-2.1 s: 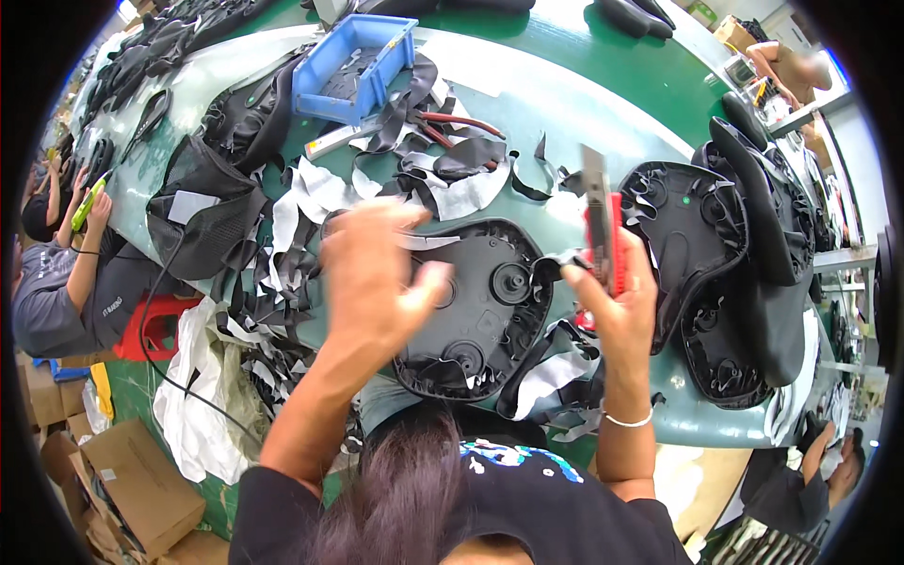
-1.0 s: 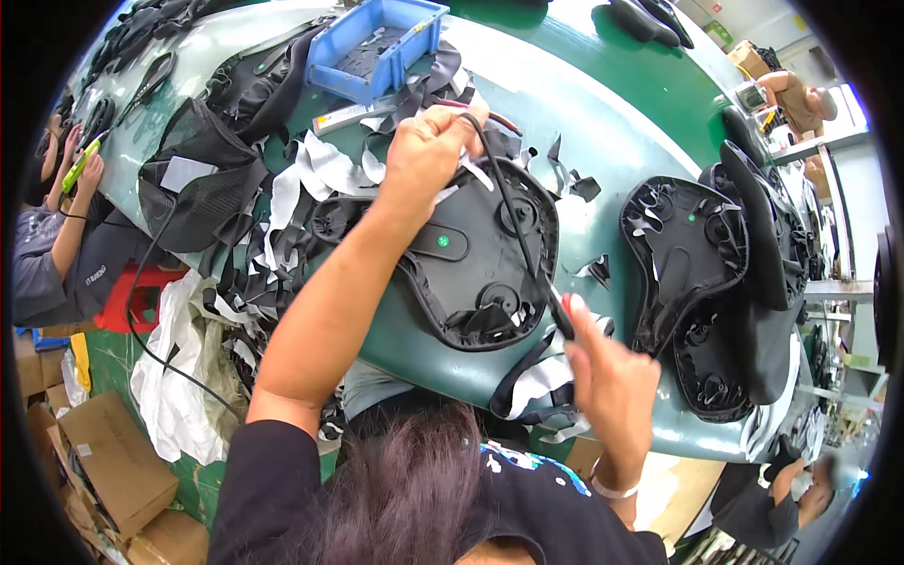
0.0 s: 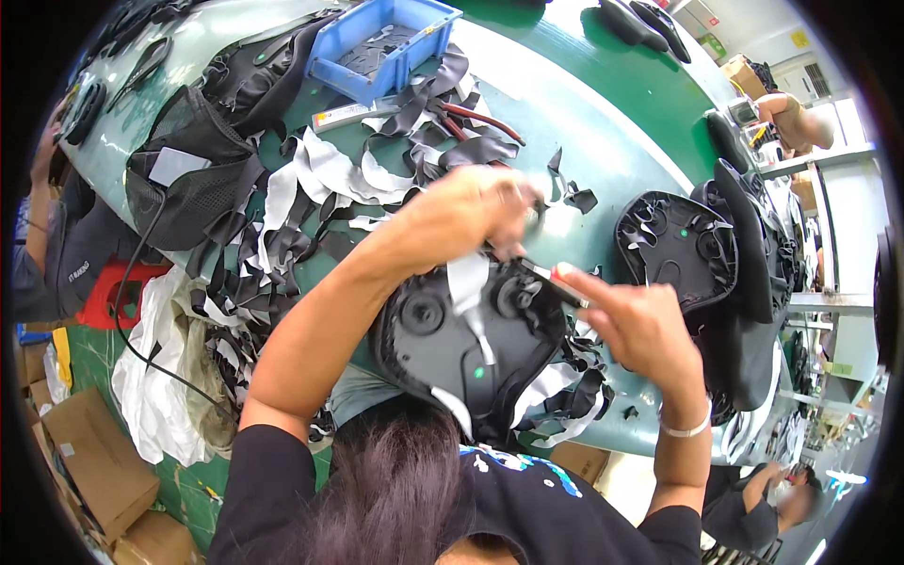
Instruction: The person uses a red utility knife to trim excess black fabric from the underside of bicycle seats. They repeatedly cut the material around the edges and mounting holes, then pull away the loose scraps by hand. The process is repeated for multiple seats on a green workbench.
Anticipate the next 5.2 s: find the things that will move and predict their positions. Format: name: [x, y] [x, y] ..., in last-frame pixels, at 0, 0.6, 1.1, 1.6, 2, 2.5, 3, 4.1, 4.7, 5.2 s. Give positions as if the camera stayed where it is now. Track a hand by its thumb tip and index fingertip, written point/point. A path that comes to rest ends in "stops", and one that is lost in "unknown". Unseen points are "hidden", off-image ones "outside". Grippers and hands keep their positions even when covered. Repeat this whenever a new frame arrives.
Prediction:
red utility knife: [561, 287] [571, 382] [577, 351] [741, 112] [598, 21] [650, 31] [492, 354] [605, 323] [564, 308] [551, 345]
black bicycle seat: [469, 339] [466, 344] [463, 346] outside stops
black bicycle seat: [629, 25] [629, 25] [629, 25] [629, 25] [629, 25] outside [566, 235] [444, 315] [448, 332] [484, 319]
black and white fabric strip: [473, 275] [400, 142] hidden hidden hidden hidden hidden hidden hidden hidden
black and white fabric strip: hidden hidden hidden hidden hidden hidden hidden [564, 336] [513, 290] [454, 224]
left hand: [527, 195]/[516, 232] [399, 138]/[391, 134] [466, 250]/[426, 237] [570, 214]/[552, 205] [552, 214]/[543, 207] [551, 210]/[539, 207] [538, 167]/[534, 168] [419, 277]/[399, 253] [519, 301]/[516, 281] [497, 204]/[514, 198]
right hand: [593, 318]/[571, 269] [564, 405]/[583, 363] [546, 381]/[600, 326] [713, 100]/[731, 98] [593, 8]/[595, 11] [632, 17]/[637, 19] [528, 354]/[520, 325] [551, 349]/[593, 304] [552, 351]/[569, 296] [553, 379]/[566, 333]

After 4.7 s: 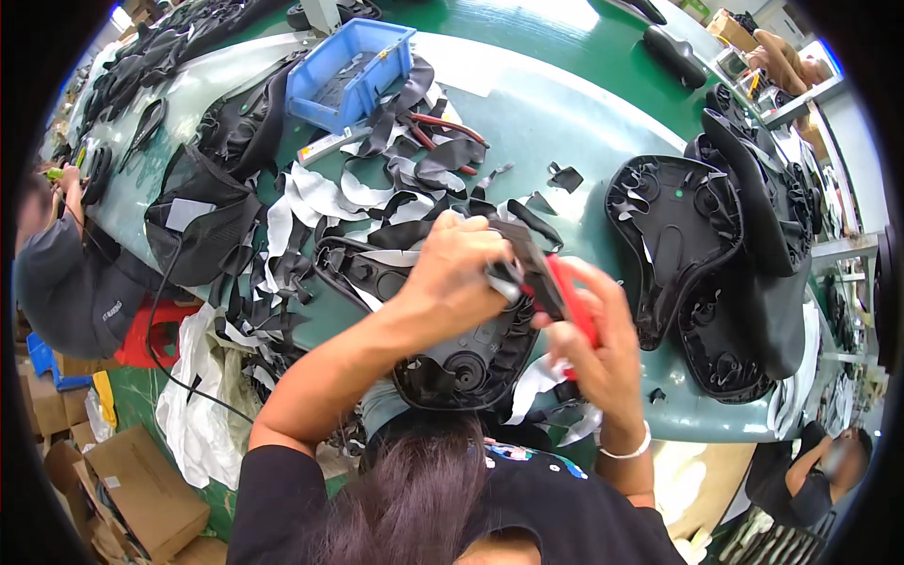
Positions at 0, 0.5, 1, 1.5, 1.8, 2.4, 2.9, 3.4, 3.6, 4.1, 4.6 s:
red utility knife: [551, 290] [553, 332] [562, 273] [579, 325] [587, 315] [593, 321] [660, 31] [650, 50] [647, 20] [572, 329] [577, 299]
black bicycle seat: [445, 328] [456, 306] [450, 257] [467, 316] [475, 330] [485, 344] outside stops
black bicycle seat: [674, 56] [674, 56] [674, 56] [674, 56] [674, 56] [674, 56] [674, 56] [624, 23] [604, 17] [490, 234] [474, 248]
black and white fabric strip: [504, 280] [423, 222] [419, 144] [288, 186] [548, 247] [417, 188] hidden hidden hidden hidden hidden
left hand: [512, 290]/[505, 270] [451, 196]/[469, 187] [413, 124]/[443, 149] [245, 165]/[304, 158] [553, 252]/[554, 249] [442, 231]/[415, 208] [524, 138]/[501, 130] [529, 181]/[522, 176] [527, 154]/[520, 155] [478, 172]/[483, 176] [475, 187]/[471, 185]
right hand: [544, 335]/[554, 276] [561, 367]/[565, 317] [583, 305]/[568, 257] [605, 354]/[587, 304] [606, 352]/[597, 301] [553, 359]/[598, 305] [638, 20]/[651, 22] [644, 31]/[653, 38] [629, 7]/[634, 7] [569, 338]/[569, 293] [593, 340]/[586, 288]

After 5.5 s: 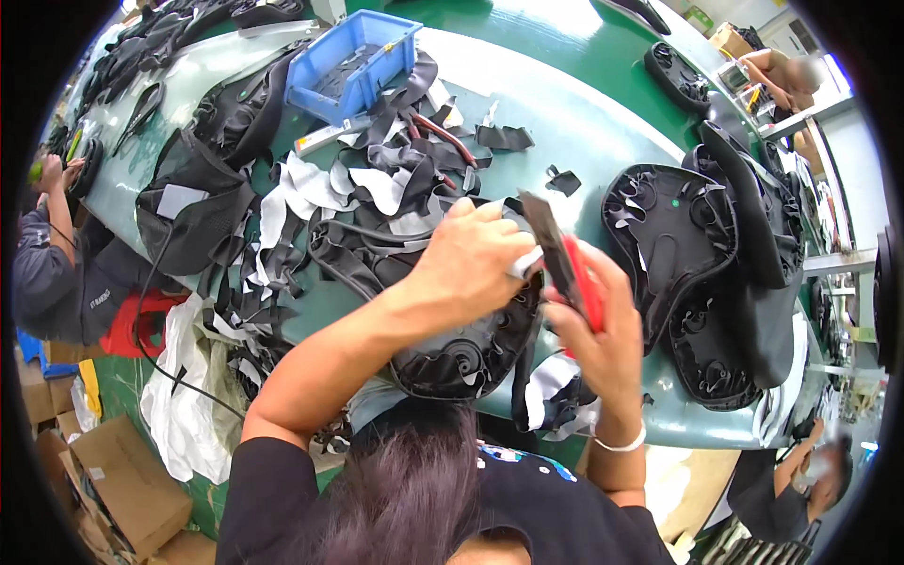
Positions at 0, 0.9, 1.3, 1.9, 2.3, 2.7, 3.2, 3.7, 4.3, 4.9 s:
red utility knife: [568, 271] [566, 273] [584, 249] [593, 295] [589, 386] [686, 321] [632, 62] [631, 65] [631, 312] [562, 375]
black bicycle seat: [445, 318] [471, 285] [488, 280] [497, 331] [497, 331] [486, 225] outside outside hidden hidden
black bicycle seat: [678, 78] [678, 78] [678, 78] [678, 78] [678, 78] [678, 78] [678, 78] [602, 34] [496, 245] [478, 284]
black and white fabric strip: [527, 263] [506, 235] [440, 208] [503, 235] [419, 113] [407, 139] hidden hidden hidden hidden
left hand: [527, 276]/[522, 252] [509, 202]/[512, 183] [414, 150]/[470, 164] [479, 244]/[484, 228] [489, 104]/[501, 116] [443, 177]/[439, 189] [558, 228]/[561, 229] [549, 184]/[562, 198] [502, 193]/[495, 184] [455, 229]/[442, 207]
right hand: [558, 303]/[585, 250] [579, 312]/[577, 262] [605, 275]/[581, 242] [614, 324]/[596, 280] [581, 410]/[601, 364] [660, 321]/[668, 309] [621, 46]/[629, 50] [626, 56]/[631, 65] [612, 330]/[635, 286] [560, 396]/[583, 349]

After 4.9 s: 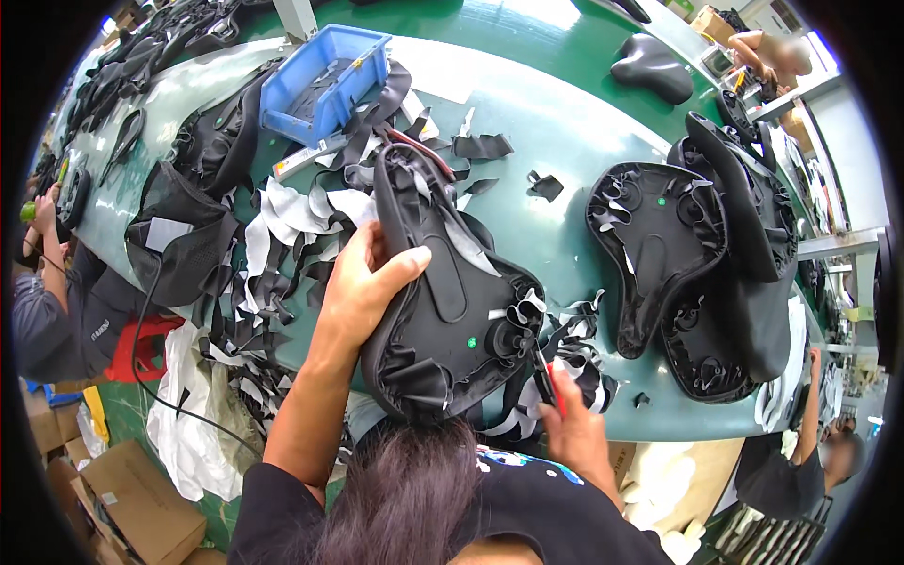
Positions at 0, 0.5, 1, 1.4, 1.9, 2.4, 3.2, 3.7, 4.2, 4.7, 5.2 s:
red utility knife: [548, 381] [593, 268] [537, 337] [534, 268] [519, 253] [595, 291] [541, 323] [569, 384] [745, 311] [412, 280] [620, 55]
black bicycle seat: [449, 304] [446, 324] [438, 329] [441, 293] [468, 341] [518, 342] [457, 270] [454, 317] [484, 286] [553, 269] [425, 0]
black and white fabric strip: hidden [538, 285] [441, 235] [474, 202] [435, 288] hidden hidden hidden hidden hidden hidden
black and white fabric strip: hidden hidden hidden hidden hidden hidden hidden hidden [677, 294] [382, 385] hidden
left hand: [421, 251]/[409, 226] [436, 306]/[422, 251] [468, 240]/[465, 267] [468, 200]/[459, 194] [374, 253]/[418, 301] [393, 356]/[390, 313] [432, 276]/[407, 219] [474, 370]/[405, 301] [434, 341]/[439, 277] [521, 251]/[512, 222] [518, 160]/[512, 151]
right hand: [549, 402]/[567, 354] [565, 298]/[587, 249] [551, 369]/[546, 323] [550, 313]/[543, 262] [559, 273]/[520, 249] [620, 315]/[598, 279] [540, 358]/[554, 310] [544, 399]/[575, 354] [705, 309]/[745, 287] [379, 364]/[365, 300] [593, 48]/[599, 42]

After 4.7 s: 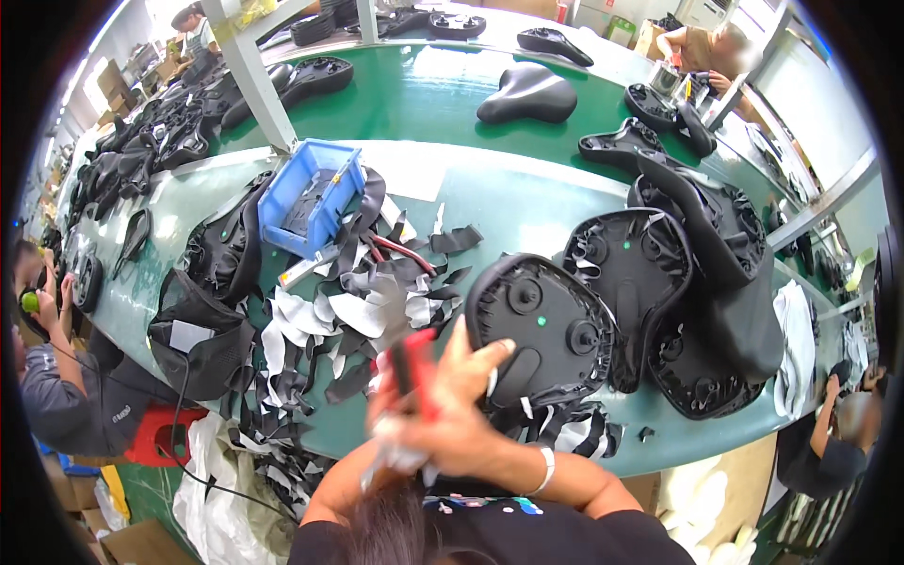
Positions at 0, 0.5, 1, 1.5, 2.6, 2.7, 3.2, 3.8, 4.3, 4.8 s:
red utility knife: [408, 370] [561, 120] [544, 91] [642, 291] [519, 361] [566, 313] [542, 382] [543, 458] [520, 306] [517, 358]
black bicycle seat: [537, 336] [318, 113] stops
black bicycle seat: [530, 95] [530, 95] [491, 73] [480, 265] [429, 408] [423, 416] [423, 412] [435, 436] [429, 393] [430, 391]
black and white fabric strip: hidden hidden hidden hidden [495, 372] [517, 345] hidden hidden hidden hidden
black and white fabric strip: hidden hidden hidden hidden hidden hidden hidden hidden [478, 348] [430, 313]
left hand: [503, 328]/[493, 302] [489, 245]/[484, 237] [503, 247]/[494, 238] [480, 245]/[469, 238] [381, 360]/[365, 346] [358, 372]/[326, 351] [446, 356]/[432, 340] [440, 369]/[424, 360] [441, 347]/[428, 320] [456, 315]/[444, 320]
right hand: [390, 438]/[374, 389] [536, 121]/[542, 112] [533, 77]/[536, 75] [611, 318]/[629, 272] [524, 378]/[536, 328] [552, 337]/[563, 298] [563, 403]/[545, 365] [559, 479]/[553, 437] [502, 338]/[511, 301] [539, 384]/[521, 345]

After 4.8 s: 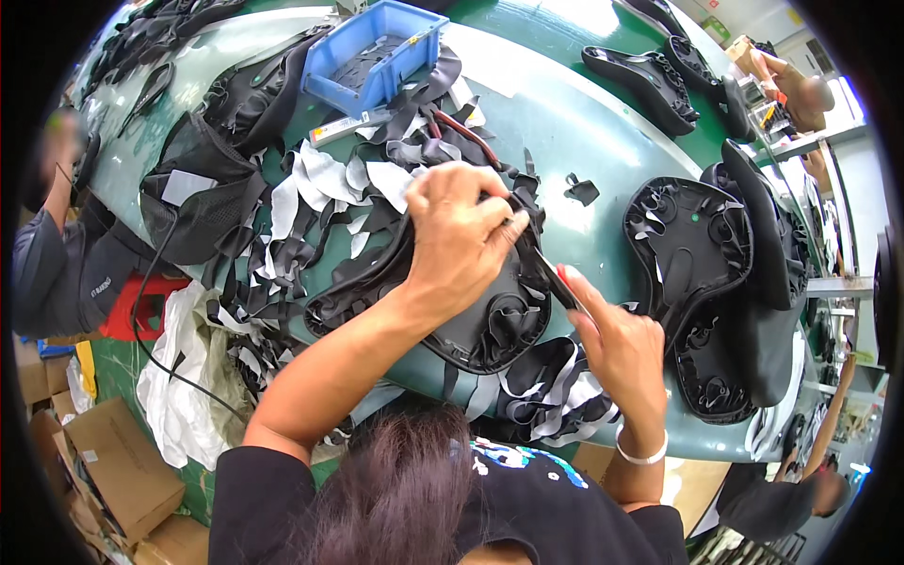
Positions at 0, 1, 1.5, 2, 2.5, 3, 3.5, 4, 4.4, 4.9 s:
red utility knife: [562, 288] [607, 320] [566, 319] [602, 232] [728, 292] [629, 82] [569, 297] [571, 290] [563, 378] [577, 249]
black bicycle seat: [459, 297] [499, 336] [495, 264] [469, 263] [492, 132] outside stops
black bicycle seat: [646, 83] [646, 83] [646, 83] [646, 83] [646, 83] [599, 42] [511, 183] [469, 262] [440, 307] [445, 325]
black and white fabric strip: [494, 205] [390, 288] [390, 288] hidden hidden hidden hidden hidden hidden hidden
black and white fabric strip: hidden hidden hidden hidden hidden hidden hidden hidden [518, 296] [539, 274]
left hand: [516, 219]/[498, 220] [427, 359]/[402, 320] [497, 328]/[463, 265] [441, 320]/[427, 256] [435, 116]/[463, 116] [569, 168]/[561, 154] [469, 126]/[477, 131] [485, 190]/[465, 187] [415, 242]/[403, 229] [428, 283]/[398, 244]
right hand: [575, 323]/[573, 275] [612, 339]/[604, 295] [561, 347]/[578, 309] [610, 266]/[642, 225] [706, 306]/[732, 278] [617, 66]/[624, 72] [570, 315]/[570, 283] [600, 326]/[573, 283] [561, 397]/[583, 351] [558, 260]/[565, 230]

